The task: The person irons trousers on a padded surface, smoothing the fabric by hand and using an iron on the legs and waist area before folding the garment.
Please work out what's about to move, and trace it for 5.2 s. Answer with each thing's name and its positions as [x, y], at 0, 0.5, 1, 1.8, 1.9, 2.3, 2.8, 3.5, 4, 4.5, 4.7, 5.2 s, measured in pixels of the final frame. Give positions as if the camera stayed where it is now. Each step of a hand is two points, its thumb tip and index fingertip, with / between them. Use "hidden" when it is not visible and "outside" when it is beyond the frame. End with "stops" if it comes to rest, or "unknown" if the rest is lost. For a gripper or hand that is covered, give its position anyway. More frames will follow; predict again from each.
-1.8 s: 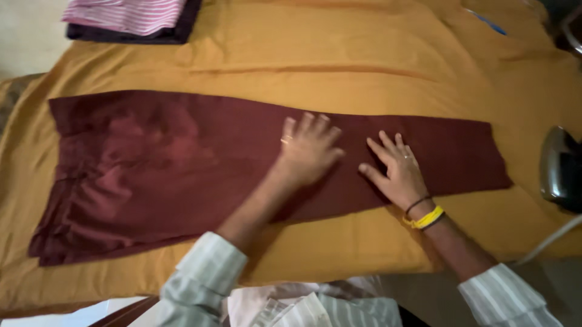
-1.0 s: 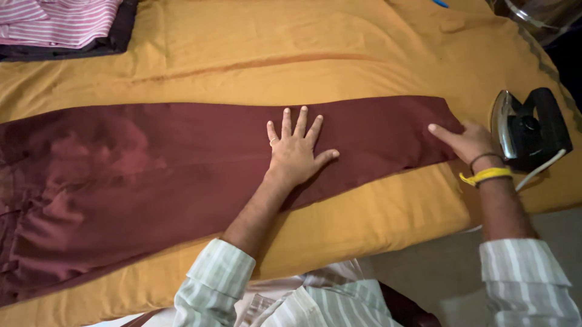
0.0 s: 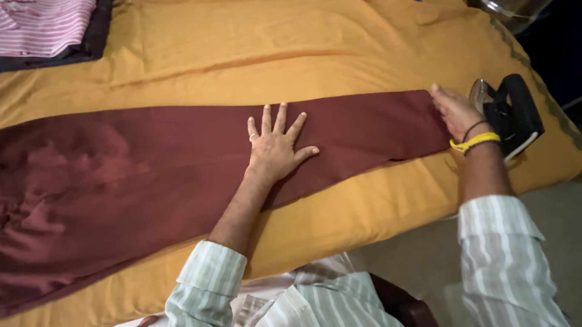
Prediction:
black and chrome clothes iron: [509, 114] [509, 114] [509, 114] [509, 114] [509, 114] [509, 114] [504, 117] [416, 121] [434, 111] [431, 138] [431, 106] [411, 125]
left hand: [317, 150]/[302, 113] [313, 142]/[289, 108] [285, 120]/[254, 93] [344, 173]/[346, 133] [352, 189]/[355, 142] [350, 195]/[363, 154] [351, 181]/[360, 146] [325, 145]/[308, 112] [333, 156]/[309, 112] [335, 154]/[310, 110] [335, 154]/[311, 110] [334, 154]/[317, 112]
right hand: [431, 91]/[425, 95] [420, 101]/[421, 100] [425, 96]/[439, 91] [437, 157]/[434, 141] [443, 148]/[437, 137] [458, 145]/[452, 138] [508, 129]/[527, 111] [426, 131]/[444, 108] [444, 118]/[461, 97] [442, 146]/[459, 124] [438, 113]/[457, 93] [419, 133]/[436, 113]

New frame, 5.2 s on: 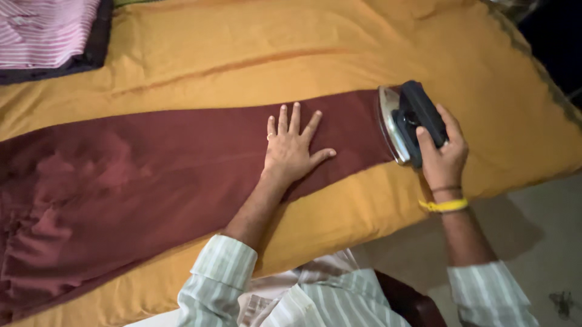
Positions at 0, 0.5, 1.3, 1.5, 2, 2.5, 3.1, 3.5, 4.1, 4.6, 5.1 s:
black and chrome clothes iron: [410, 123] [383, 138] [382, 121] [385, 102] [342, 112] [314, 165] [297, 180] [268, 120] [269, 123] [224, 142] [192, 155]
left hand: [335, 154]/[317, 112] [335, 169]/[311, 111] [320, 162]/[305, 118] [273, 150]/[257, 114] [246, 154]/[224, 121] [247, 155]/[225, 123] [236, 149]/[227, 124] [230, 147]/[217, 122] [203, 159]/[185, 135] [157, 186]/[109, 166] [121, 195]/[73, 179]
right hand: [419, 130]/[436, 109] [399, 146]/[414, 121] [392, 127]/[406, 101] [394, 111]/[409, 87] [353, 118]/[365, 93] [329, 171]/[335, 143] [313, 182]/[314, 151] [279, 127]/[282, 98] [285, 126]/[284, 101] [238, 138]/[236, 120] [210, 154]/[201, 133]

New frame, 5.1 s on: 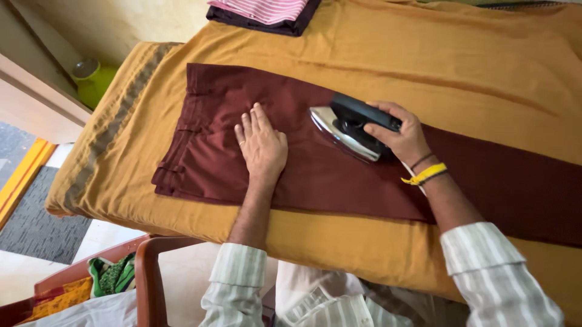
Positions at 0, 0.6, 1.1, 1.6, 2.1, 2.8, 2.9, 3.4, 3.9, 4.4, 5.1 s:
black and chrome clothes iron: [353, 126] [310, 106] [283, 107] [314, 109] [312, 107] [342, 111] [342, 99] [370, 139] [317, 117] [321, 101] [365, 106]
left hand: [276, 133]/[254, 105] [265, 137]/[240, 108] [259, 137]/[233, 105] [290, 133]/[268, 107] [294, 136]/[272, 112] [294, 137]/[285, 111] [299, 137]/[295, 115] [309, 143]/[280, 104] [312, 151]/[268, 97] [305, 139]/[274, 105] [308, 142]/[299, 116]
right hand: [365, 132]/[367, 111] [323, 110]/[324, 91] [293, 109]/[290, 90] [324, 112]/[325, 92] [320, 107]/[321, 86] [352, 113]/[355, 91] [348, 101]/[354, 80] [387, 134]/[380, 116] [328, 120]/[323, 100] [327, 105]/[331, 84] [372, 108]/[379, 87]

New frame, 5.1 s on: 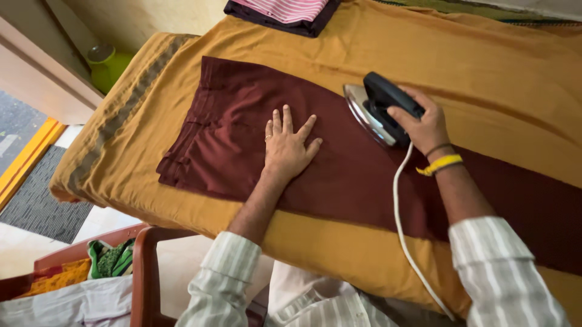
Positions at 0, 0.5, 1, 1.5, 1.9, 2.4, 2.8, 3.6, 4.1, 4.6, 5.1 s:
black and chrome clothes iron: [382, 109] [419, 136] [453, 170] [471, 183] [472, 142] [525, 172] [562, 197] outside outside outside outside
left hand: [320, 141]/[312, 113] [354, 144]/[343, 118] [360, 146]/[350, 117] [367, 148]/[352, 118] [378, 167]/[383, 142] [390, 164]/[377, 144] [461, 169]/[455, 138] [468, 173]/[463, 136] [470, 174]/[462, 136] [471, 174]/[463, 135] [446, 195]/[453, 161]
right hand: [389, 112]/[397, 91] [429, 138]/[437, 118] [475, 175]/[477, 154] [498, 183]/[501, 163] [489, 153]/[499, 135] [545, 183]/[559, 165] [576, 203]/outside outside outside outside outside

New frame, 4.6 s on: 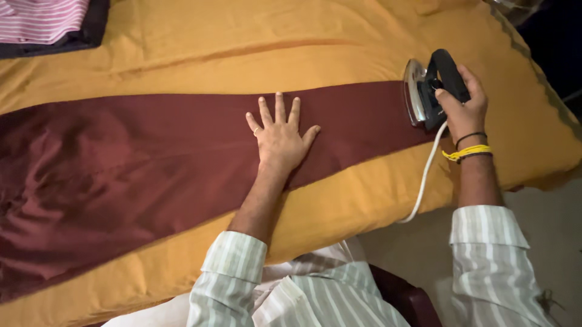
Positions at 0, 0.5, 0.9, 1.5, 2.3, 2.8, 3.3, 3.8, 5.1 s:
black and chrome clothes iron: [434, 90] [438, 124] [349, 109] [385, 134] [425, 124] [297, 168] [269, 173] [172, 162] [178, 205]
maroon trousers: [195, 159] [195, 159] [195, 159] [195, 159] [195, 159] [195, 159] [195, 159] [195, 159] [220, 159]
left hand: [317, 128]/[294, 97] [308, 158]/[298, 125] [229, 192]/[205, 161] [224, 191]/[202, 162] [228, 190]/[206, 161] [227, 196]/[205, 164] [227, 205]/[194, 175] [225, 221]/[186, 198] [19, 296]/[13, 303]
right hand: [437, 92]/[455, 66] [462, 127]/[464, 107] [369, 110]/[365, 90] [408, 136]/[400, 115] [448, 124]/[442, 108] [320, 166]/[314, 146] [284, 168]/[282, 146] [185, 154]/[179, 131] [191, 199]/[177, 178]

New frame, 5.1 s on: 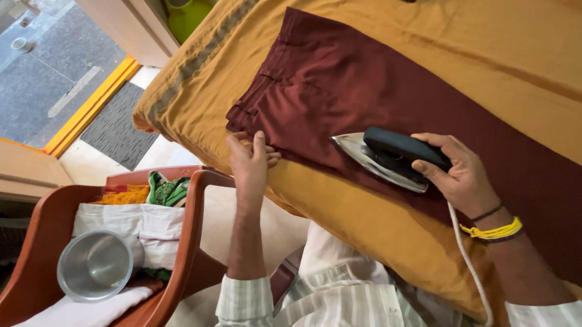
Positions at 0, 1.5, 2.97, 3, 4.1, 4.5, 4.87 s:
black and chrome clothes iron: [396, 159] [378, 150] [306, 108] [306, 107] [289, 135] [354, 161] [289, 152]
maroon trousers: [423, 145] [427, 142] [416, 137] [415, 137] [409, 128] [406, 119] [403, 120]
left hand: [261, 133]/[249, 133] [272, 130]/[267, 128] [234, 120]/[241, 125] [234, 120]/[240, 125] [233, 123]/[232, 119] stops
right hand: [411, 163]/[415, 138] [389, 150]/[399, 131] [320, 109]/[327, 91] [318, 108]/[325, 90] [304, 141]/[298, 117] [367, 162]/[362, 136] [308, 156]/[303, 131]

